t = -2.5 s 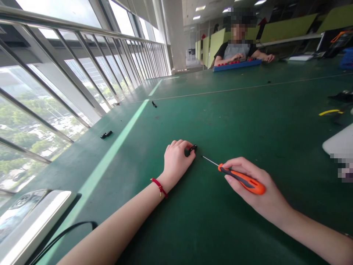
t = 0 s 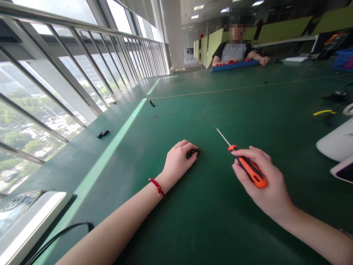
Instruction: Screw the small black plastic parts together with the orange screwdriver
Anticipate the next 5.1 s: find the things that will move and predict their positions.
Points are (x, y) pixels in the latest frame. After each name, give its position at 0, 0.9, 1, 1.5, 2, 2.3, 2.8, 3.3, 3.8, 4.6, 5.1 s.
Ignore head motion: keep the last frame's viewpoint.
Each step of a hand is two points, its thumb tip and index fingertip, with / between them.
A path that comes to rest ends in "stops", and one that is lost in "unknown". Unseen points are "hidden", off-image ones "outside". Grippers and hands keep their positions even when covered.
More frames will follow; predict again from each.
orange and black screwdriver: (242, 160) (338, 148) (308, 148) (224, 155) (227, 161) (227, 161) (227, 161) (227, 162) (227, 156) (227, 162) (226, 157)
left hand: (195, 153)/(198, 152) (195, 152)/(199, 151) (195, 152)/(199, 150) (189, 149)/(193, 148) (191, 151)/(194, 150) stops
right hand: (234, 167)/(232, 159) (315, 159)/(307, 145) (296, 153)/(292, 146) (220, 160)/(217, 155) (224, 163)/(221, 163) (224, 162)/(222, 162) (223, 162)/(220, 163) (222, 162)/(222, 155) (225, 162)/(227, 151) (222, 163)/(222, 159) (224, 164)/(227, 149)

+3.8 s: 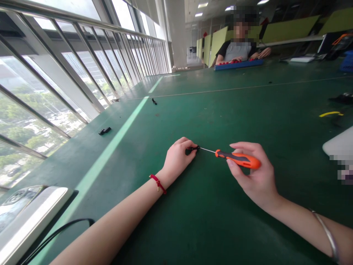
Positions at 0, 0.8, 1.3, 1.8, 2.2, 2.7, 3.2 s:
orange and black screwdriver: (231, 156) (230, 162) (230, 157) (231, 161) (231, 158) (231, 163) (230, 164)
right hand: (229, 162)/(231, 151) (226, 163)/(225, 159) (227, 164)/(231, 149) (227, 165)/(239, 141) (227, 162)/(232, 146) (222, 163)/(225, 153) (222, 165)/(222, 160)

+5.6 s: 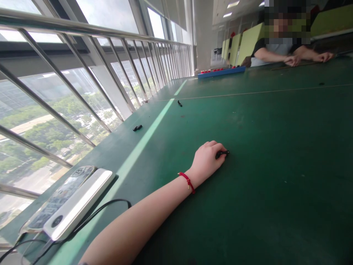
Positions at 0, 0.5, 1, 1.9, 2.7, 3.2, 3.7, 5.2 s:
orange and black screwdriver: hidden hidden (273, 221) (244, 144) (242, 146) (240, 147) (240, 148) (243, 147)
small black plastic part: (222, 154) (222, 154) (221, 152) (227, 150) (225, 149) (228, 153) (228, 153) (153, 135)
left hand: (225, 155)/(226, 154) (224, 155)/(226, 155) (222, 153)/(225, 152) (232, 152)/(235, 151) (228, 149)/(231, 148) (231, 154)/(234, 154) (231, 156)/(232, 155) (155, 136)/(151, 137)

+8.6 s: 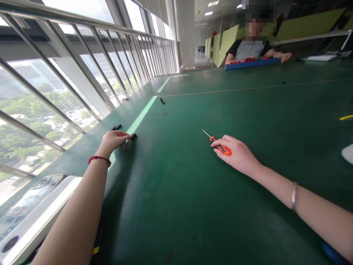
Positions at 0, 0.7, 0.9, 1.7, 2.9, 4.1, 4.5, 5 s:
orange and black screwdriver: (217, 143) (217, 142) (217, 142) (217, 143) (236, 147) stops
small black plastic part: (132, 137) (132, 136) (132, 136) (132, 136) (201, 137) stops
left hand: (133, 137)/(129, 139) (133, 136)/(129, 138) (133, 136)/(129, 139) (134, 136)/(130, 138) (202, 138)/(207, 137) stops
right hand: (216, 151)/(212, 148) (216, 150)/(212, 148) (216, 150)/(212, 148) (216, 151)/(212, 148) (232, 151)/(231, 147) (234, 148)/(231, 147) (233, 148)/(236, 143) (233, 149)/(235, 144)

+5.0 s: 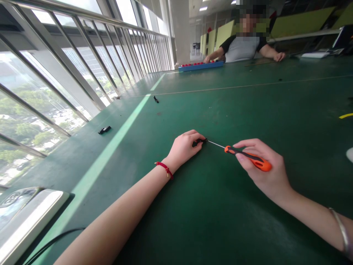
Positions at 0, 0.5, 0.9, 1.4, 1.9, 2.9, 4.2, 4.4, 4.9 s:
right hand: (235, 156)/(237, 150) (234, 155)/(236, 152) (233, 156)/(233, 154) (234, 155)/(236, 152) (236, 156)/(240, 143) (236, 157)/(242, 138) (235, 158)/(244, 138) (233, 159)/(234, 151) (236, 157)/(238, 143)

